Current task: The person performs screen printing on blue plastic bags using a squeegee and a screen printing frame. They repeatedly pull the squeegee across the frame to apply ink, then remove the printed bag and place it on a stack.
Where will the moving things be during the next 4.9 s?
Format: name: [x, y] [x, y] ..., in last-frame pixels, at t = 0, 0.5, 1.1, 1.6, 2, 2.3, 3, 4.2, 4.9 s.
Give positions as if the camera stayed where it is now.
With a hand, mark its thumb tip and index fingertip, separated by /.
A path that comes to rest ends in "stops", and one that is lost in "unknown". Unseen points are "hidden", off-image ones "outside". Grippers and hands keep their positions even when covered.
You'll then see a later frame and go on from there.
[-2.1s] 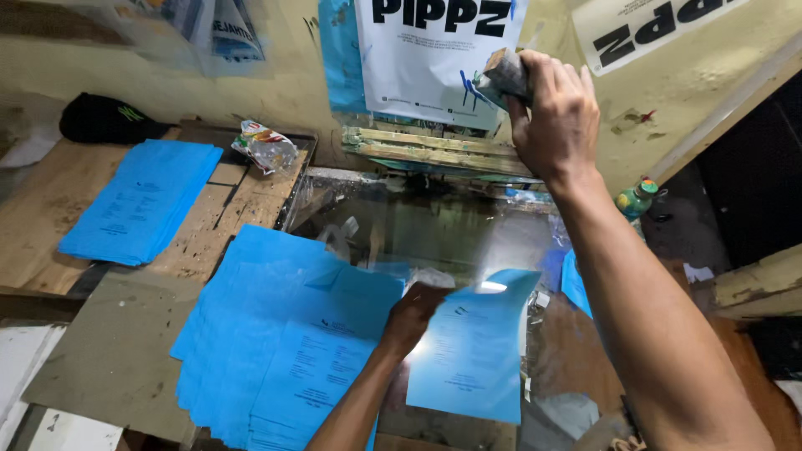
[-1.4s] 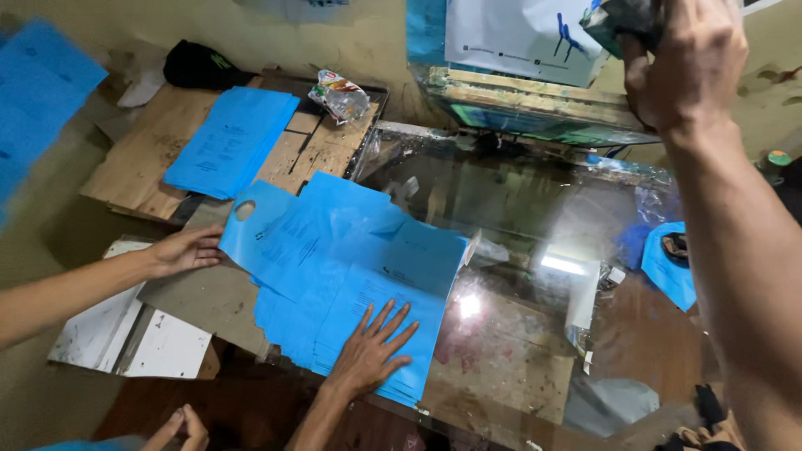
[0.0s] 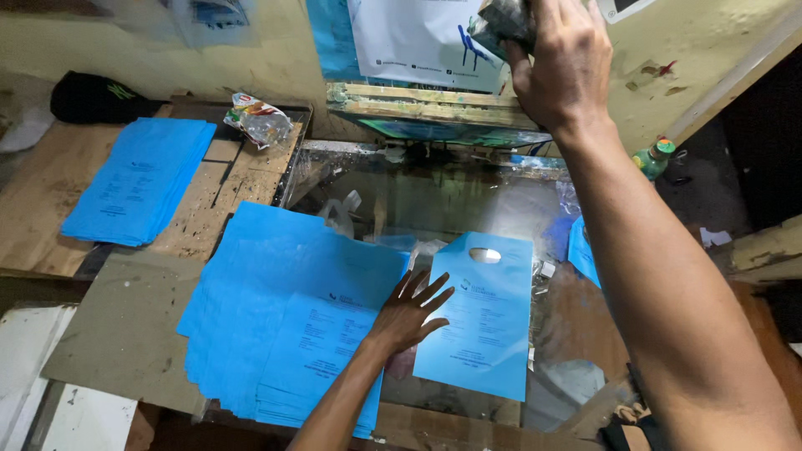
ink-stained squeegee: [501, 25] [502, 28] [503, 29] [494, 181] [463, 235] [472, 247] [500, 158] [504, 47] [503, 42]
wooden screen printing frame: [441, 115] [441, 114] [437, 118] [437, 226] [436, 229] [431, 232] [425, 176] [444, 121] [445, 126]
blue plastic bag: [476, 316] [475, 313] [474, 315] [467, 323] [467, 323] [467, 323] [467, 323] [273, 292] outside
left hand: [446, 329]/[454, 294] [447, 327]/[449, 289] [443, 313]/[442, 273] [402, 304]/[399, 306] [403, 314]/[411, 318] [403, 317]/[412, 324] [385, 248]/[413, 229] [213, 290]/[208, 292] [356, 388]/[363, 355]
right hand: [517, 52]/[532, 7] [517, 51]/[537, 7] [520, 53]/outside [505, 205]/[510, 165] [471, 243]/[465, 225] [491, 265]/[482, 238] [500, 177]/[513, 143] [520, 80]/[526, 32] [517, 70]/[532, 24]

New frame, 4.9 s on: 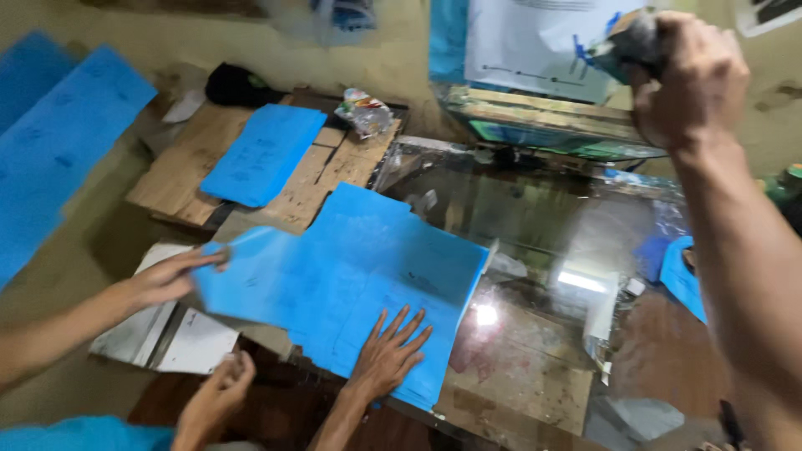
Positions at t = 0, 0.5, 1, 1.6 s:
blue plastic bag: [403, 313] [492, 290] [556, 318] [552, 312]
left hand: [425, 362]/[434, 334] [522, 352]/[532, 322] [521, 333]/[531, 299] [517, 328]/[525, 295]

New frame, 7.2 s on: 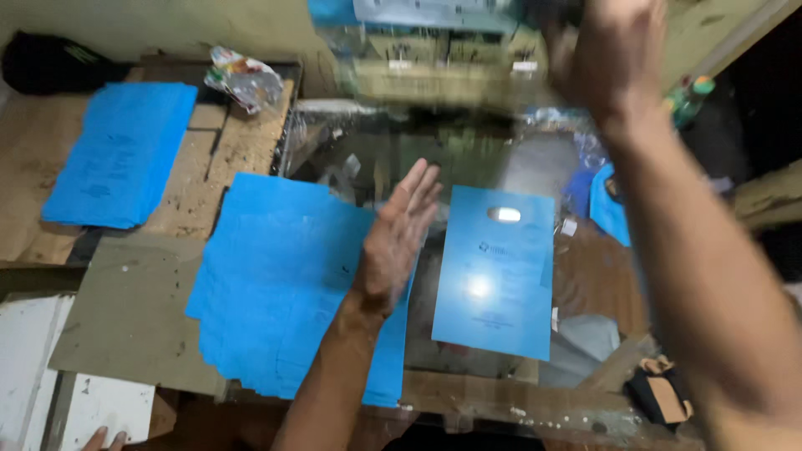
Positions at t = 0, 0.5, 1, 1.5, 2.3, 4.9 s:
ink-stained squeegee: [551, 13] [494, 135] [479, 241] [481, 219] [516, 166] hidden
wooden screen printing frame: [439, 56] [451, 197] [448, 198] [448, 195] [453, 176] hidden
blue plastic bag: [336, 307] [336, 307] [336, 307] [336, 307] [336, 307] [494, 280]
left hand: [393, 200]/[424, 170] [418, 283]/[422, 280] [415, 290]/[422, 299] [414, 289]/[423, 291] [398, 267]/[425, 272] [455, 299]/[460, 266]
right hand: [555, 21]/outside [505, 158]/[505, 127] [493, 251]/[483, 231] [485, 228]/[485, 215] [525, 187]/[526, 151] unknown

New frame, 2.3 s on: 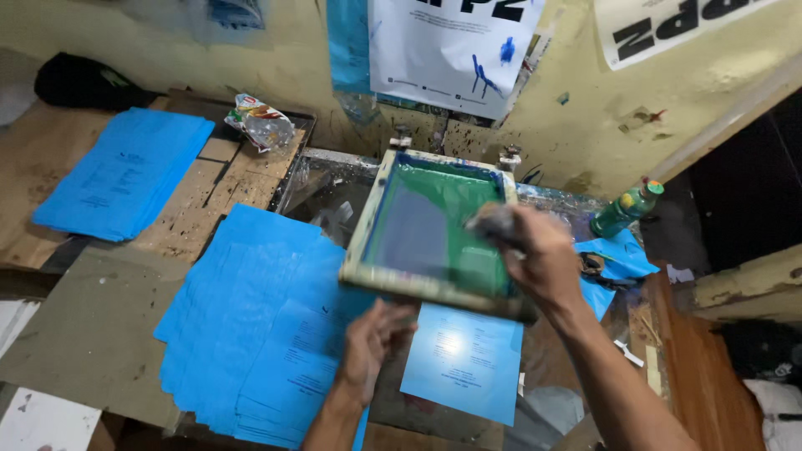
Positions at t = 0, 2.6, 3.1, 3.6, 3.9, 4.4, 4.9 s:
ink-stained squeegee: [496, 228] hidden hidden [538, 49] [533, 45] stops
wooden screen printing frame: [441, 229] hidden hidden [456, 125] [462, 131] stops
blue plastic bag: [313, 351] [469, 333] stops
left hand: [380, 307]/[405, 315] [429, 347]/[438, 316] [428, 346]/[434, 311] [429, 348]/[436, 314] [431, 349]/[436, 313] [430, 347]/[435, 312] [420, 331]/[437, 292]

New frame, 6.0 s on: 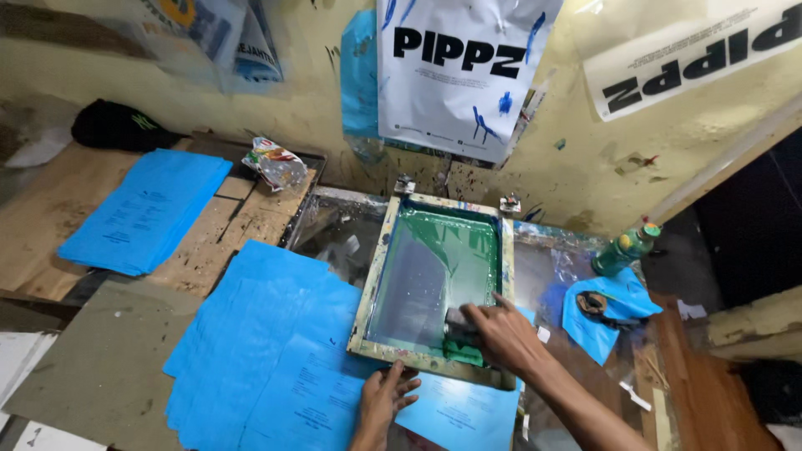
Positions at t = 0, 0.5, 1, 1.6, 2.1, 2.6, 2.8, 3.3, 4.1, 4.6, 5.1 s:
ink-stained squeegee: [462, 328] [462, 324] [509, 170] [511, 125] [525, 126] [523, 118] [523, 122] [523, 120] [525, 119] [490, 251] [471, 245]
wooden screen printing frame: [440, 286] [439, 285] [445, 219] [455, 189] [467, 187] [464, 182] [463, 185] [460, 186] [461, 186] [444, 247] [439, 281]
blue plastic bag: [464, 388] [464, 388] [468, 375] [298, 345] [187, 353] [187, 353] hidden hidden hidden hidden hidden
blue plastic bag: [316, 388] [316, 388] [316, 388] [316, 388] [332, 393] [454, 368] [475, 383] [474, 371] [473, 372] [470, 390] [470, 390]
left hand: [400, 366]/[404, 373] [403, 371]/[408, 378] [449, 308]/[446, 285] [238, 335]/[233, 328] [355, 449]/[366, 411] [500, 448]/[504, 413] [470, 415]/[474, 384] [437, 387]/[442, 350] [438, 386]/[442, 351] [389, 317]/[404, 301] [399, 357]/[406, 370]
right hand: [472, 329]/[468, 311] [480, 326]/[465, 309] [516, 194]/[527, 167] [523, 153]/[536, 115] [541, 140]/[559, 115] [532, 143]/[546, 107] [531, 148]/[546, 110] [529, 147]/[545, 112] [529, 145]/[546, 111] [510, 260]/[516, 238] [482, 263]/[474, 243]

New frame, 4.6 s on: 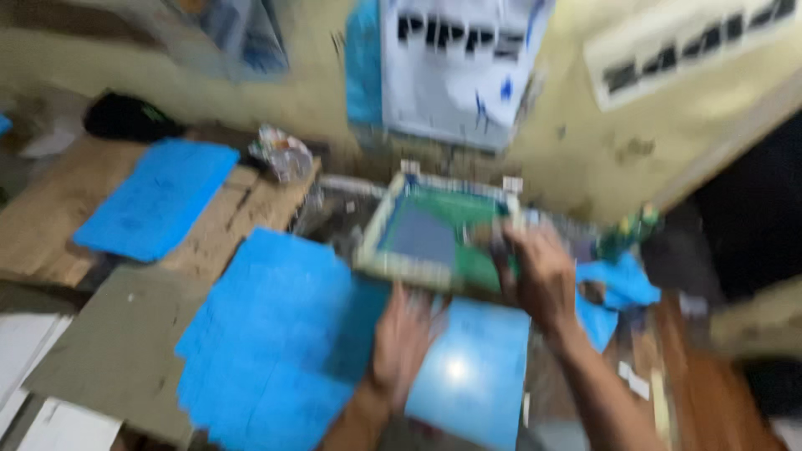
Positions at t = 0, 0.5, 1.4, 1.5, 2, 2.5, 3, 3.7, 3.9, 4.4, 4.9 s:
ink-stained squeegee: [489, 238] [472, 240] [467, 285] [487, 256] [521, 121] [525, 121] [528, 120] [519, 113] [520, 114] stops
wooden screen printing frame: [445, 236] [440, 275] [438, 279] [443, 265] [456, 179] [465, 182] [474, 186] [460, 176] [458, 176] [462, 176] [466, 180]
blue plastic bag: [474, 363] [474, 363] [474, 363] [474, 363] [473, 372] [171, 359] [61, 397] [61, 397] hidden hidden hidden
blue plastic bag: [323, 373] [323, 373] [323, 373] [323, 373] [323, 373] [323, 373] [321, 393] [452, 371] [472, 375] [462, 372] [373, 367]
left hand: [391, 303]/[406, 291] [401, 349]/[407, 362] [402, 360]/[403, 376] [394, 336]/[412, 338] [447, 313]/[451, 308] [155, 337]/[128, 346] [349, 438]/[360, 402] [485, 425]/[490, 401] [493, 430]/[503, 392] [438, 331]/[432, 313] [330, 349]/[307, 306]
right hand: [508, 247]/[513, 225] [482, 258]/[475, 238] [465, 299]/[466, 274] [496, 275]/[493, 245] [524, 150]/[538, 111] unknown

